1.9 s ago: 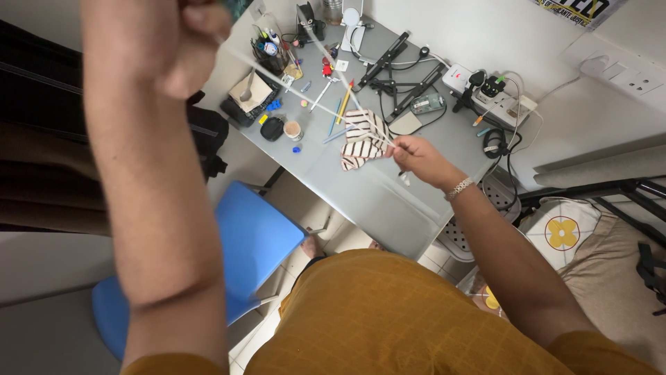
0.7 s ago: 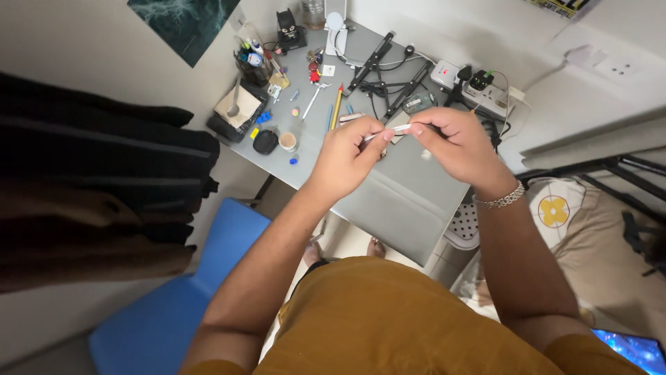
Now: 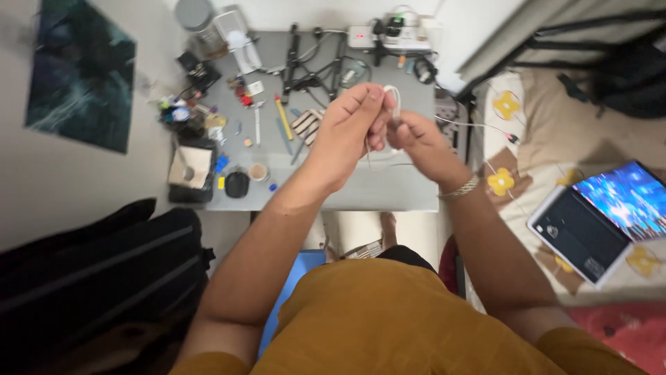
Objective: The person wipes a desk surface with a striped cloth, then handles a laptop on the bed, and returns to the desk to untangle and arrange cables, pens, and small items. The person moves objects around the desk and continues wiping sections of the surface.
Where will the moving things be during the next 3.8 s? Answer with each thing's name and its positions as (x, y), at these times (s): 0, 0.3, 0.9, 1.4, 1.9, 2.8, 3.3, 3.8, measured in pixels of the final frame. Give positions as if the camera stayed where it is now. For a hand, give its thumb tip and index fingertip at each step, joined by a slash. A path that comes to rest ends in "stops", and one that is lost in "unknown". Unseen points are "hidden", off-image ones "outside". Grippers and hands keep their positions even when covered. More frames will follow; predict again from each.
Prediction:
short white cable: (393, 104) (427, 124) (506, 133) (536, 190) (532, 174) stops
striped cloth: (306, 126) (306, 126) (306, 126) (306, 126) (306, 126) (306, 126) (318, 139) (377, 141)
left hand: (376, 90)/(393, 105) (431, 81)/(446, 88) (484, 113)/(488, 118) (484, 150)/(476, 153) (446, 154)/(437, 157) (266, 154)/(250, 150) (260, 177)/(252, 172) (291, 130)/(280, 127)
right hand: (399, 127)/(384, 133) (403, 150)/(407, 156) (527, 152)/(523, 160) (546, 165)/(541, 169) (518, 163)/(514, 165) (350, 167)/(352, 149) (333, 146)/(338, 134) (400, 154)/(402, 144)

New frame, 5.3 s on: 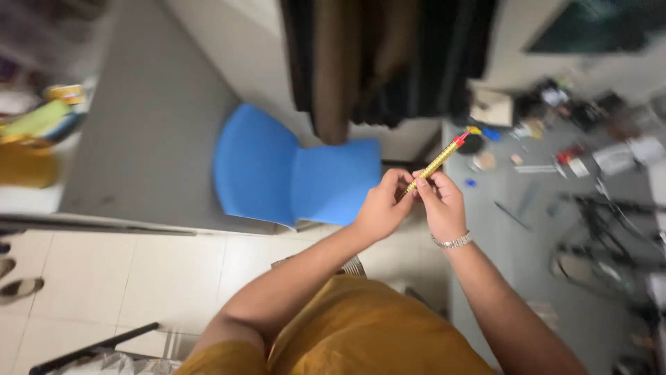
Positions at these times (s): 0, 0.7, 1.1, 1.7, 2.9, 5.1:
yellow stick candle with red tip: (439, 159) (20, 89) (22, 93) hidden hidden hidden
white round charging puck with cord: (646, 144) (646, 144) (646, 144) (646, 144) (646, 144) (586, 141)
left hand: (415, 192)/(411, 182) (134, 186)/(140, 181) (156, 175)/(163, 172) (319, 166)/(323, 164) (476, 197)/(475, 201) (418, 188)/(416, 193)
right hand: (419, 178)/(415, 173) (61, 86)/(47, 82) (90, 88)/(69, 78) (451, 180)/(453, 173) (574, 245)/(588, 257) (583, 150)/(585, 138)

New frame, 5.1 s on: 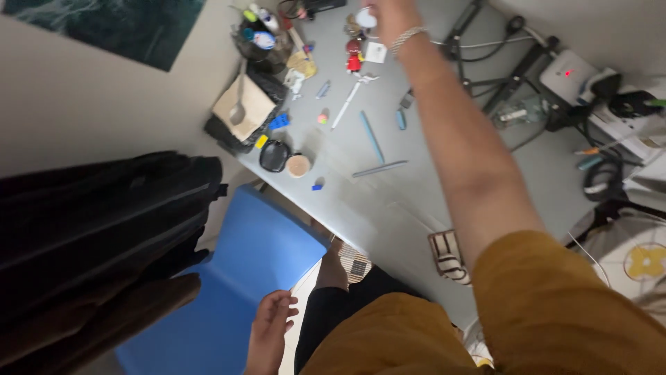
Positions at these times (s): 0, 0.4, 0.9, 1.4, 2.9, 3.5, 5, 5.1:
white round charging puck with cord: (366, 18) (346, 21) (347, 22) (347, 22) (347, 22) (347, 22) (349, 26) (350, 31)
left hand: (284, 300)/(292, 295) (291, 299)/(297, 294) (312, 272)/(318, 270) (344, 257)/(348, 253) (437, 262)/(436, 264) (418, 181)/(417, 182) (350, 41)/(346, 17) (348, 41)/(340, 22)
right hand: (376, 26)/(362, 16) (359, 44)/(349, 10) (377, 166)/(368, 159) (399, 251)/(395, 243) (519, 286)/(513, 272) (469, 256)/(469, 244) (462, 248)/(458, 237) (461, 249)/(459, 238)

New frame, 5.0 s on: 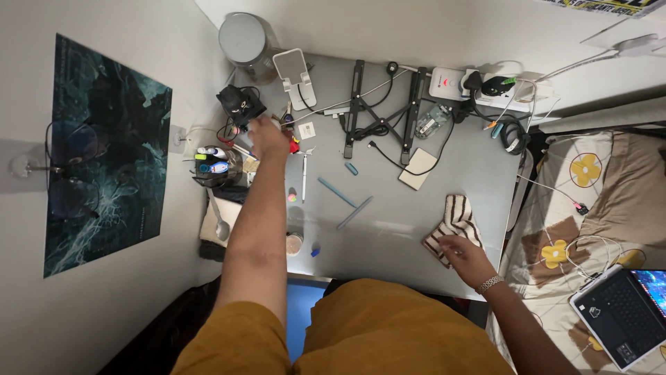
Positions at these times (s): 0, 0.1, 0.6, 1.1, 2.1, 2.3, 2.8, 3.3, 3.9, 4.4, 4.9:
white round charging puck with cord: (273, 124) (275, 126) (288, 116) (322, 77) (290, 127) (285, 145) (320, 181) (326, 181) (329, 179) stops
light blue pen: (336, 192) (336, 192) (336, 192) (336, 192) (336, 192) (336, 192) (336, 192) (336, 192) (309, 179) (317, 194) (317, 194)
left hand: (278, 134)/(266, 119) (277, 134)/(264, 124) (287, 114)/(281, 109) (320, 78)/(315, 72) (287, 129)/(280, 125) (287, 147)/(277, 143) (324, 177)/(313, 174) (325, 182)/(320, 181) (333, 188)/(318, 184) (400, 239)/(392, 229) (405, 246)/(393, 230)
right hand: (446, 247)/(439, 239) (446, 247)/(440, 239) (444, 247)/(438, 238) (444, 247)/(439, 240) (452, 253)/(448, 244) (458, 254)/(453, 244) (479, 253)/(473, 246) (478, 255)/(472, 247) (478, 257)/(472, 248) (481, 253)/(473, 245) (493, 254)/(484, 246)

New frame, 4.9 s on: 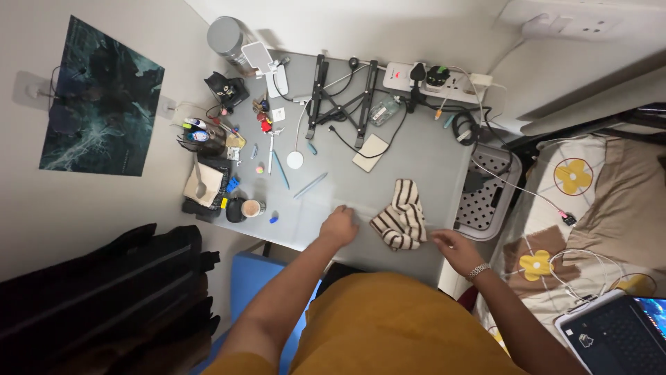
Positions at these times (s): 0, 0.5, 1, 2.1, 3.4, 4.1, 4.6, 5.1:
right hand: (437, 240)/(431, 233) (453, 226)/(450, 221) (428, 215)/(426, 210) (445, 76)/(446, 72) (469, 156)/(466, 153) (476, 138)/(476, 132) (477, 123)/(476, 125) (482, 126)/(487, 122)

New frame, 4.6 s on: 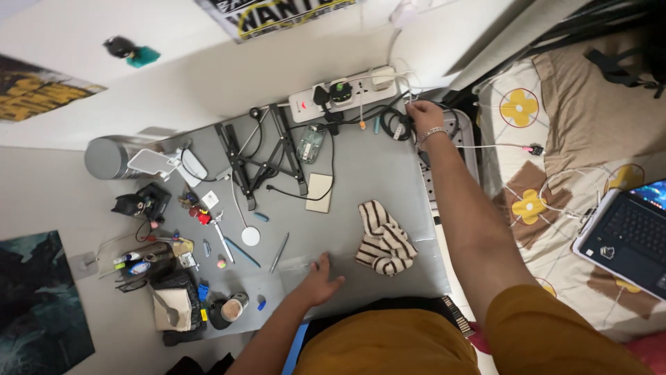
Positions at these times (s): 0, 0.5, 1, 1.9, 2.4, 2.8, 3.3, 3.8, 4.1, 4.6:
white round charging puck with cord: (251, 235) (251, 235) (251, 235) (251, 235) (251, 235) (252, 230) (252, 232) (253, 226) (241, 222) (190, 201)
long white cable with pink plug: (458, 147) (464, 148) (436, 148) (459, 151) stops
left hand: (342, 277)/(325, 256) (343, 278)/(326, 256) (343, 278)/(326, 255) (321, 256)/(313, 250) (264, 248)/(252, 240) (263, 237)/(242, 225) (260, 239)/(244, 230) (252, 227)/(245, 224) (235, 223)/(236, 220) (186, 202)/(182, 195)
right hand: (406, 105)/(406, 105) (413, 102)/(415, 95) (409, 103)/(412, 105) (417, 180)/(411, 171) (374, 197)/(380, 176) (367, 195)/(383, 175) (358, 198)/(376, 175) stops

